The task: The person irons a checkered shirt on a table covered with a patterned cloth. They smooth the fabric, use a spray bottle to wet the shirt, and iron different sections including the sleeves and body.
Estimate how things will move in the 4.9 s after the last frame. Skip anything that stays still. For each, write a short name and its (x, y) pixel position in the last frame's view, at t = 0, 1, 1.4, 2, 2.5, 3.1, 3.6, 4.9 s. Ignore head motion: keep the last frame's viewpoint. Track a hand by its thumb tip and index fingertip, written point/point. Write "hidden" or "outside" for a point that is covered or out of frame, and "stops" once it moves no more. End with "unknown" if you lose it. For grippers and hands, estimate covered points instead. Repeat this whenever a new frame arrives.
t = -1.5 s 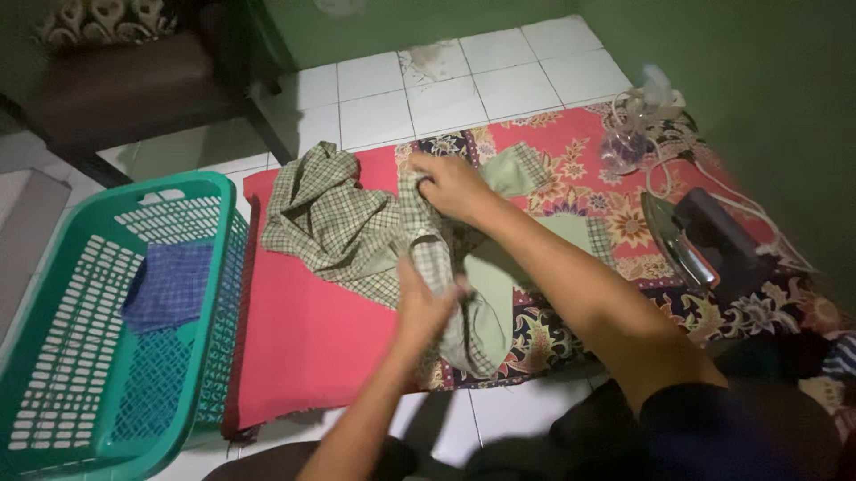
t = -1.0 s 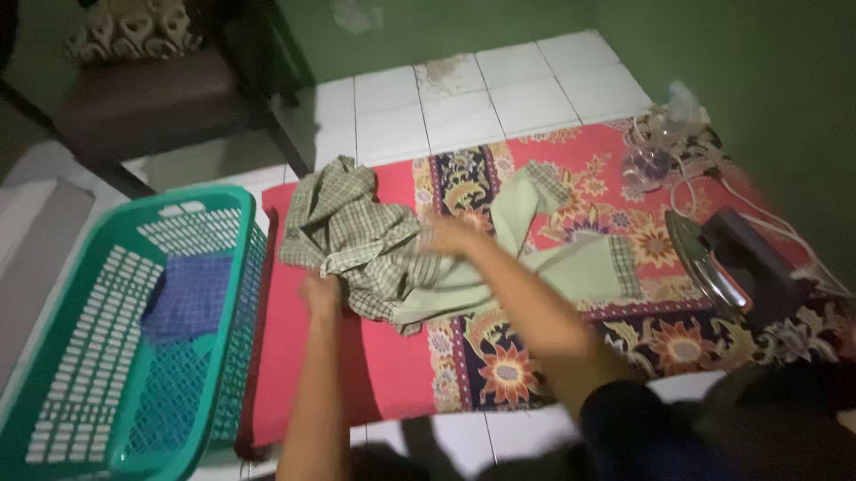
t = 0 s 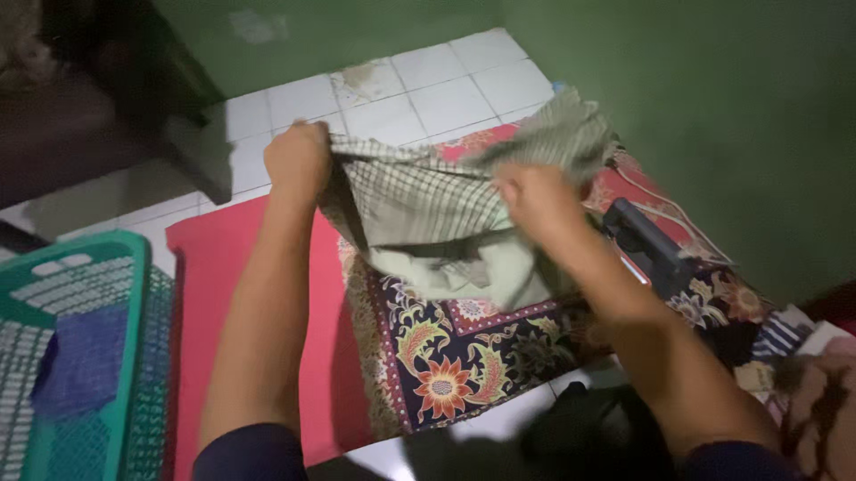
green checkered shirt: (441, 207) (396, 234) (385, 240) (381, 259) (380, 272) (373, 263) (368, 254) (380, 263)
left hand: (322, 142)/(325, 140) (288, 294)/(273, 271) (291, 358)/(305, 345) (221, 336)/(205, 318) (247, 360)/(239, 337) (221, 278)/(215, 277) (212, 250)/(201, 242) (287, 227)/(264, 210)
right hand: (498, 180)/(497, 171) (430, 276)/(403, 258) (451, 274)/(451, 272) (482, 323)/(454, 309) (488, 335)/(480, 317) (381, 257)/(374, 223) (377, 178)/(381, 170) (358, 208)/(364, 180)

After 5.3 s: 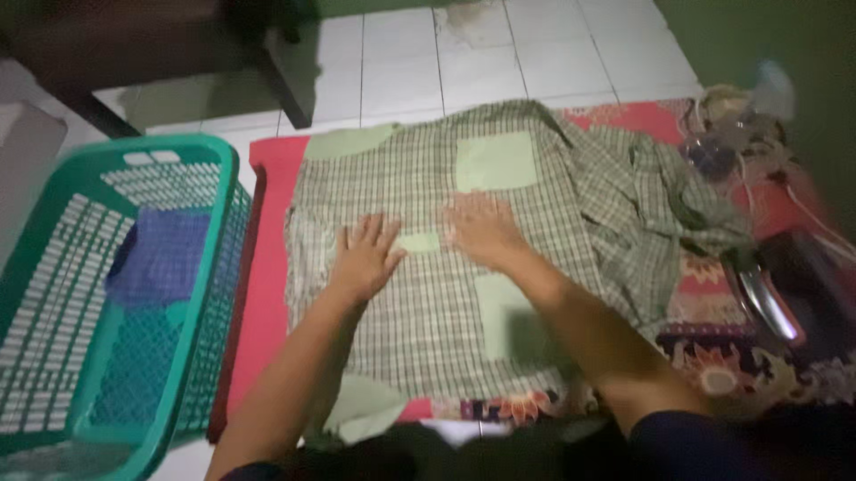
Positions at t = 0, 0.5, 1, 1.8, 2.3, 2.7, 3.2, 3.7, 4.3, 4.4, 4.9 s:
green checkered shirt: (461, 261) (478, 242) (474, 231) (470, 246) (473, 237) (464, 239) (462, 238) (463, 240) (479, 266) (483, 265) (458, 244)
left hand: (405, 260)/(397, 227) (428, 381)/(436, 360) (435, 380)/(437, 354) (415, 405)/(413, 369) (312, 330)/(302, 310) (363, 304)/(356, 283) (529, 319)/(526, 277) (541, 281)/(542, 264) (539, 136)/(539, 135) (539, 124)/(540, 117) (577, 306)/(577, 253)
right hand: (449, 247)/(445, 215) (464, 387)/(465, 349) (474, 280)/(474, 275) (508, 422)/(500, 401) (592, 400)/(578, 387) (624, 286)/(620, 271) (675, 236)/(680, 215) (620, 231)/(621, 216) (605, 334)/(576, 327) (607, 337)/(575, 331) (617, 289)/(615, 244)

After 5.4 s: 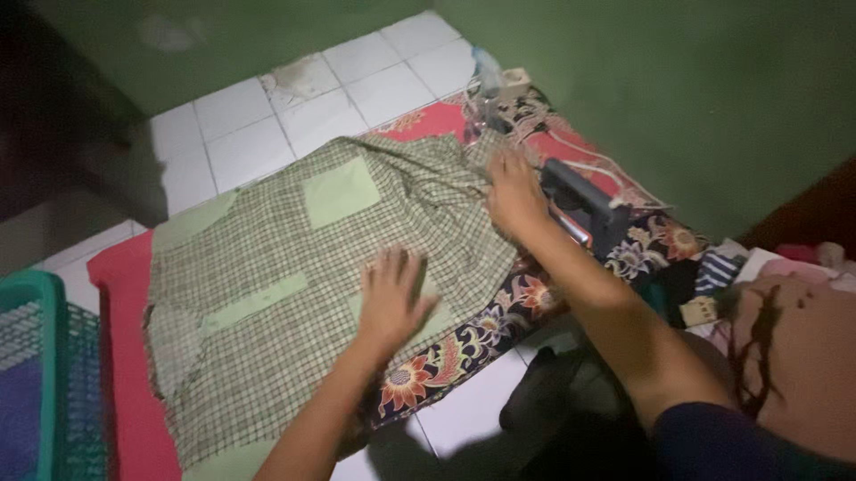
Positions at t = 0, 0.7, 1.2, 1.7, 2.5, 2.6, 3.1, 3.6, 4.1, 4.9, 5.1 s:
green checkered shirt: (341, 267) (371, 270) (371, 270) (371, 270) (371, 270) (371, 270) (369, 275) (344, 263) (329, 271) stops
clear spray bottle: (483, 99) (498, 109) (289, 257) (311, 247) (363, 206) (363, 199) (350, 191) (340, 201) (249, 274) (375, 257) (354, 339)
left hand: (443, 302)/(431, 259) (276, 322)/(244, 304) (187, 332)/(154, 324) (202, 335)/(174, 325) (266, 198)/(255, 186) (242, 185)/(235, 171) (253, 186)/(257, 184) (218, 190)/(190, 166) (153, 317)/(124, 313) (197, 322)/(183, 310) (150, 336)/(152, 323)
right hand: (494, 184)/(495, 151) (492, 96)/(514, 65) (214, 229)/(241, 229) (244, 221)/(278, 223) (314, 178)/(332, 192) (314, 175)/(330, 188) (304, 173)/(319, 186) (286, 185)/(306, 198) (173, 251)/(207, 259) (306, 223)/(341, 231) (270, 326)/(295, 320)

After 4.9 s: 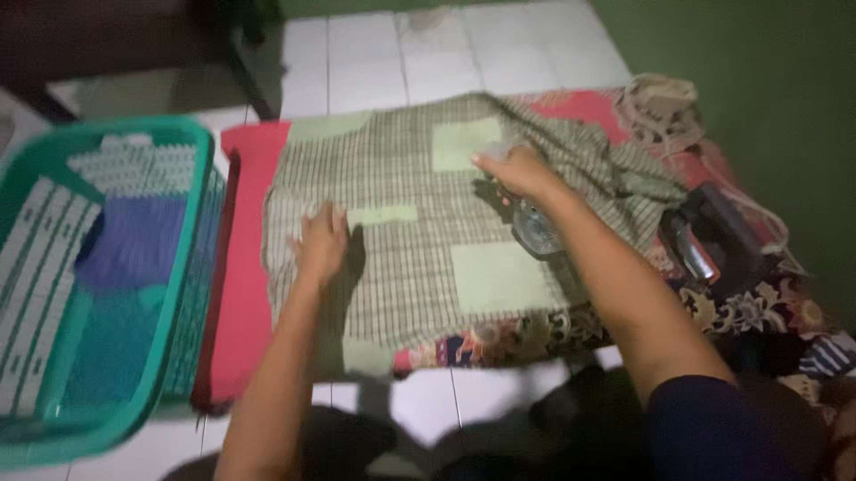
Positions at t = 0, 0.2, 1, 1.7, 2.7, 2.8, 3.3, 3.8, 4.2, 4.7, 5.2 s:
clear spray bottle: (527, 214) (489, 277) (595, 261) (706, 138) (657, 117) stops
dark electric iron: (712, 240) (712, 240) (712, 240) (712, 240) (712, 240) (709, 244) (776, 228) (493, 273) (424, 289) (369, 264) (324, 279)
left hand: (339, 216)/(326, 202) (306, 212)/(302, 203) (407, 205)/(402, 195) (551, 180)/(545, 163) (620, 156)/(615, 138) (616, 164)/(612, 145) (527, 202)/(526, 178) (361, 231)/(355, 216) (275, 259)/(264, 252) (282, 278)/(275, 284) (254, 243)/(252, 250)
right hand: (473, 161)/(492, 181) (418, 239)/(427, 244) (530, 229)/(551, 224) (697, 126)/(713, 97) (692, 179)/(717, 172) (703, 208)/(728, 198) (789, 215)/(825, 203) (465, 265)/(480, 236) (398, 297)/(408, 267) (336, 263)/(347, 238) (285, 292)/(295, 261)

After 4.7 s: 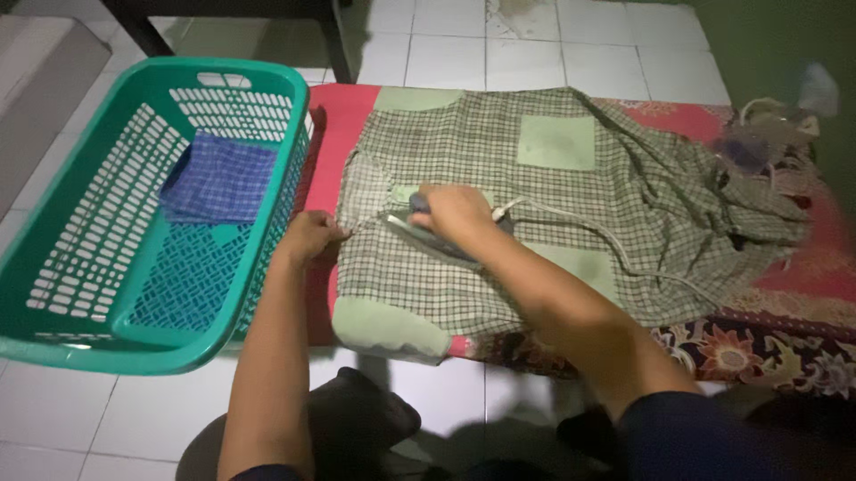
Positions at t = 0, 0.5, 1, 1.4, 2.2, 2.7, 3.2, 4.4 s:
green checkered shirt: (522, 200) (523, 196) (527, 206) (524, 176) (518, 183) (533, 197) (539, 202) (548, 203)
dark electric iron: (441, 231) (394, 238) (415, 245) (516, 234) (554, 229) (448, 229) (398, 239) (615, 251)
left hand: (348, 229)/(340, 234) (330, 190)/(326, 196) (348, 187)/(356, 196) (481, 292)/(482, 283) (367, 251)/(346, 222) (348, 244)/(333, 215) (320, 199)/(311, 186) (587, 350)/(592, 338)
right hand: (411, 224)/(424, 202) (358, 243)/(370, 214) (381, 240)/(395, 215) (486, 231)/(501, 203) (529, 209)/(550, 188) (419, 228)/(431, 204) (367, 242)/(376, 215) (583, 232)/(603, 207)

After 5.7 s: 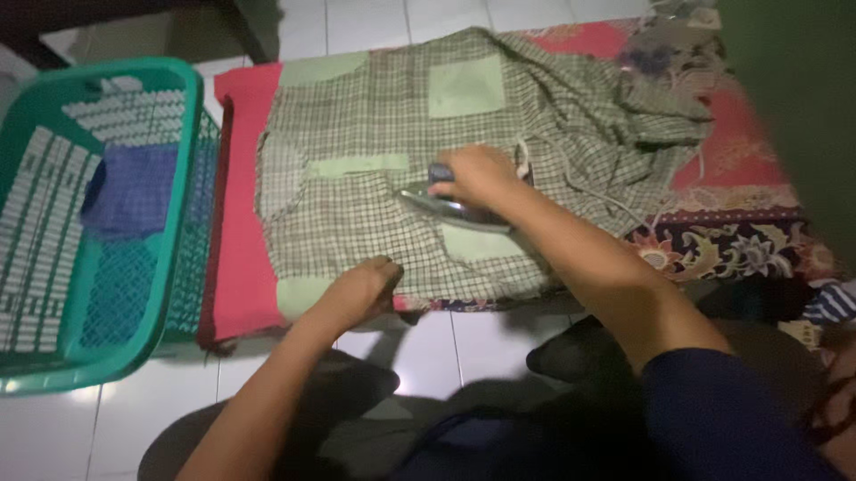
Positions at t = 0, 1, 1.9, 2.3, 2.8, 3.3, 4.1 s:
green checkered shirt: (441, 144) (447, 160) (437, 148) (437, 148) (437, 148) (416, 127) (393, 127)
dark electric iron: (461, 200) (369, 248) (492, 176) (396, 149) (346, 122) (305, 102) (296, 104)
left hand: (391, 299)/(390, 280) (270, 254)/(255, 235) (329, 193)/(313, 178) (272, 142)/(262, 142) (255, 134)/(251, 140) stops
right hand: (432, 200)/(441, 174) (346, 256)/(350, 228) (458, 155)/(478, 137) (368, 138)/(382, 115) (315, 121)/(325, 100) (275, 95)/(290, 78) (268, 98)/(281, 80)

